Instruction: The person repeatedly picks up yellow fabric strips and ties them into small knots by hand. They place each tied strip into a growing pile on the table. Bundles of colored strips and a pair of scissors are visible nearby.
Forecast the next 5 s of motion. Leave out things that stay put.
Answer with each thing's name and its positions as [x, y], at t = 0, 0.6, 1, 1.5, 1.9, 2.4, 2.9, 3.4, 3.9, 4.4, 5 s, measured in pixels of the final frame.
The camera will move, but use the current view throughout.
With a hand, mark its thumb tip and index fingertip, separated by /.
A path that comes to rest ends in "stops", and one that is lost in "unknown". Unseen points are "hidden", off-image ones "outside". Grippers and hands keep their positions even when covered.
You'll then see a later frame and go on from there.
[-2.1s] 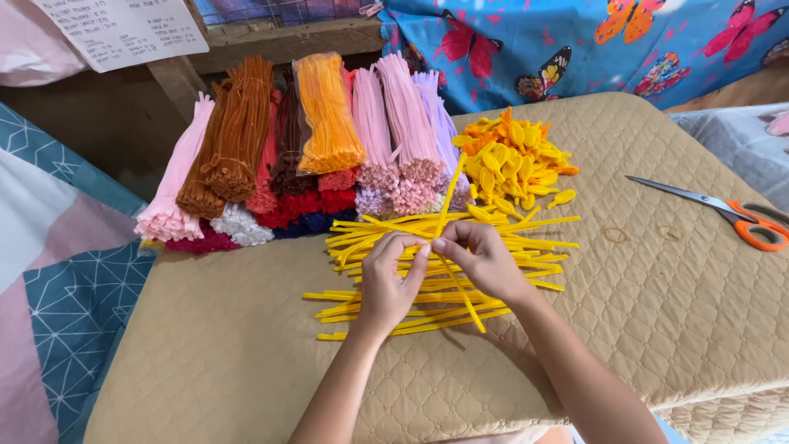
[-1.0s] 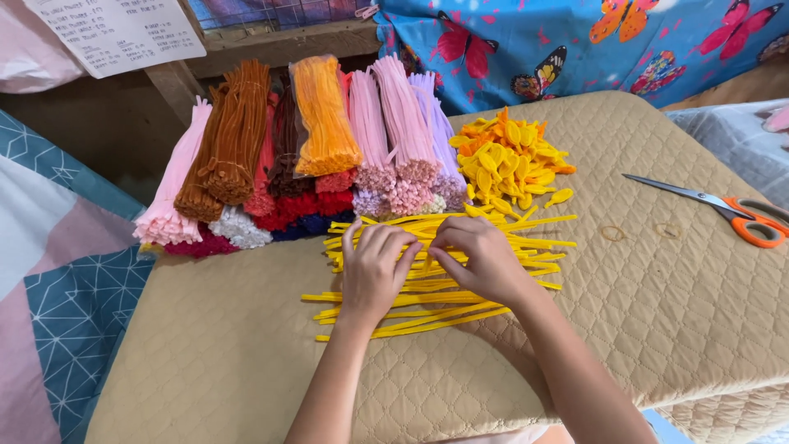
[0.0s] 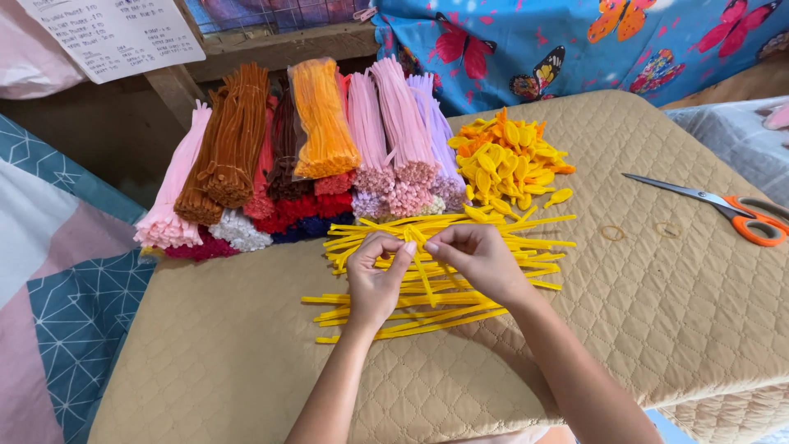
yellow pipe cleaner: [415, 250] [415, 289] [427, 342] [428, 322] [413, 301] [415, 281] [402, 256] [419, 249] [428, 249] [432, 261] [432, 267]
left hand: [413, 243]/[414, 256] [418, 265]/[418, 292] [424, 343]/[424, 341] [423, 326]/[421, 325] [409, 310]/[407, 309] [411, 293]/[411, 293] [400, 265]/[400, 264] [421, 261]/[421, 259] [426, 264]/[427, 265] [431, 270]/[431, 270] [430, 271]/[431, 270]
right hand: [430, 251]/[427, 251] [439, 295]/[440, 300] [443, 341]/[453, 342] [449, 313]/[456, 312] [477, 273]/[474, 277] [452, 262]/[437, 263] [477, 207]/[478, 195] [459, 216]/[464, 210] [435, 252]/[429, 247] [437, 260]/[430, 257] [434, 272]/[428, 266]

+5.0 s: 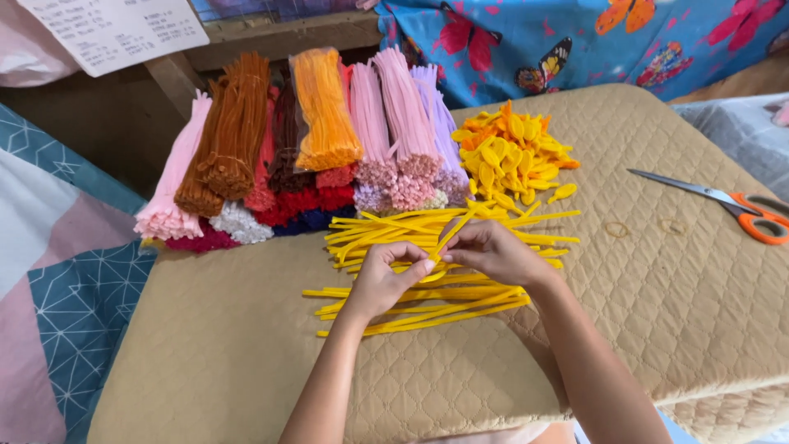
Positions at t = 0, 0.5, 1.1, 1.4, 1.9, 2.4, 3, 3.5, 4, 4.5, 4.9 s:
yellow pipe cleaner: [435, 261] [435, 256] [429, 254] [424, 255] [436, 246] [435, 236] [424, 244] [421, 242] [424, 248] [415, 240] [408, 233]
left hand: [433, 265]/[434, 265] [431, 264]/[433, 262] [426, 262]/[429, 260] [427, 259]/[430, 258] [433, 259]/[435, 256] [436, 256]/[438, 253] [434, 253]/[437, 263] [434, 246]/[436, 256] [436, 261]/[431, 269] [415, 246]/[418, 251] [413, 232]/[416, 236]
right hand: [436, 266]/[431, 260] [438, 258]/[434, 253] [432, 262]/[436, 236] [430, 255]/[423, 250] [457, 217]/[451, 217] [435, 236]/[434, 237] [438, 244]/[434, 242] [436, 233]/[440, 242] [476, 205]/[472, 214] [438, 238]/[436, 228] [434, 246]/[432, 230]

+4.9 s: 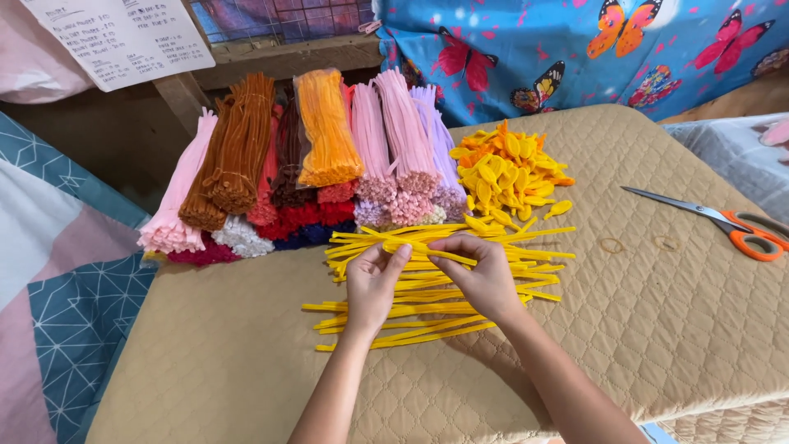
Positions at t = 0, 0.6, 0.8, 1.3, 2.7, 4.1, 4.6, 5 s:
yellow pipe cleaner: [407, 248] [381, 249] [381, 246] [402, 253] [407, 254] [429, 261] [423, 261] [413, 258]
left hand: [412, 246]/[415, 251] [371, 245]/[383, 256] [380, 246]/[390, 250] [411, 248]/[417, 256] [415, 252]/[421, 260] [430, 262]/[427, 258] [427, 262]/[430, 259] [426, 261]/[435, 270]
right hand: [432, 260]/[430, 245] [410, 287]/[423, 281] [412, 282]/[401, 279] [430, 263]/[421, 260] [425, 260]/[424, 260] [436, 250]/[435, 255] [441, 246]/[437, 260] [435, 253]/[426, 257]

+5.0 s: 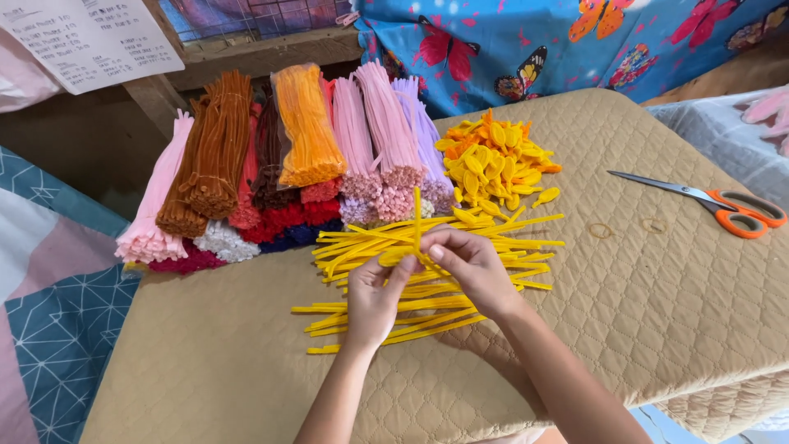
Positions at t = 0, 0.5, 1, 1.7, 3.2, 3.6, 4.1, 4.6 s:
yellow pipe cleaner: [401, 255] [414, 251] [415, 264] [404, 257] [389, 261] [382, 260] [387, 262] [386, 256]
left hand: [414, 258]/[424, 266] [409, 263]/[410, 241] [410, 268]/[412, 270] [401, 264]/[400, 272] [407, 252]/[412, 265] [399, 249]/[402, 267] [404, 260]/[405, 271] [399, 256]/[405, 266]
right hand: [423, 249]/[414, 253] [428, 249]/[428, 254] [430, 256]/[430, 257] [442, 244]/[435, 238] [408, 268]/[411, 260] [410, 271]/[407, 255] [414, 269]/[413, 270] [414, 265]/[409, 263]

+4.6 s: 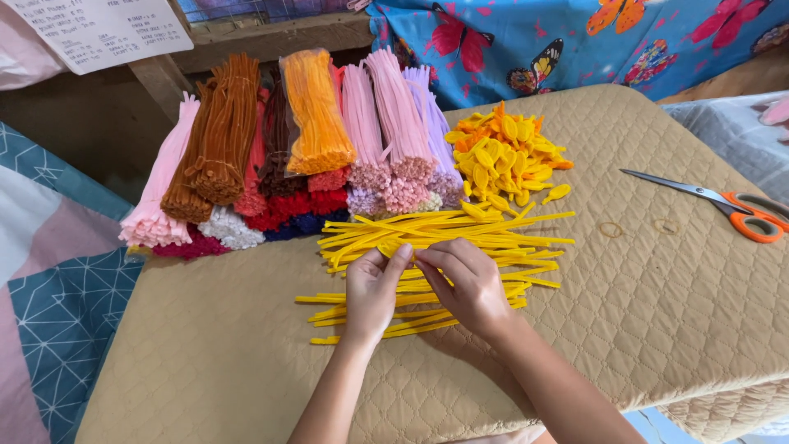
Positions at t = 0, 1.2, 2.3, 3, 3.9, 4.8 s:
right hand: [422, 259]/[417, 258] [426, 261]/[416, 252] [425, 256]/[424, 270] [425, 258]/[431, 274] [420, 270]/[420, 252] [422, 262]/[420, 271]

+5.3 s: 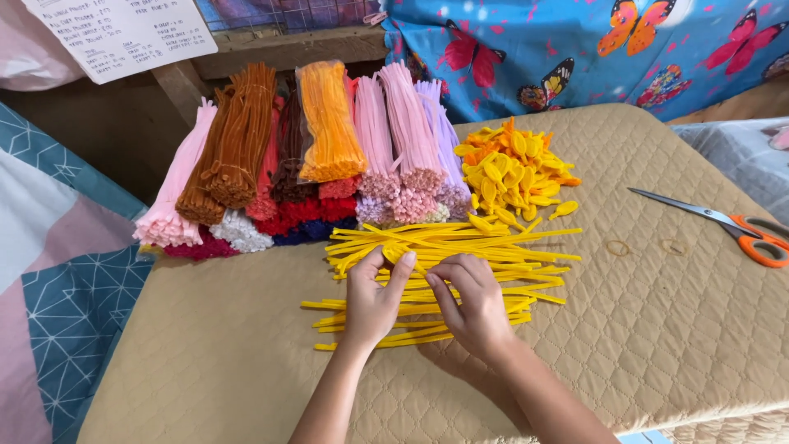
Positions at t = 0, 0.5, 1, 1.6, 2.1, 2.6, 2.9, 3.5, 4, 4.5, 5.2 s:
yellow pipe cleaner: [398, 254] [412, 258] [417, 263] [414, 275] [439, 251] hidden hidden hidden hidden hidden hidden
bunch of yellow pipe cleaners: [424, 282] [424, 282] [424, 282] [424, 282] [424, 282] [424, 282] [424, 282] [424, 282] [431, 276] [437, 257] [443, 256]
left hand: [410, 254]/[414, 269] [418, 255]/[415, 256] [399, 246]/[416, 240] [405, 256]/[423, 255] [376, 242]/[393, 237] [363, 241]/[375, 234] [354, 233]/[366, 228] [326, 218]/[343, 213] [321, 226]/[330, 219] [320, 227]/[328, 219] [316, 230]/[327, 222]
right hand: [432, 277]/[427, 279] [425, 276]/[419, 271] [425, 280]/[421, 286] [420, 290]/[417, 292] [445, 266]/[443, 269] [542, 173]/[540, 175] [499, 175]/[495, 171] [431, 282]/[426, 274] [421, 284]/[419, 284] [426, 289]/[425, 281] [417, 282]/[415, 277]

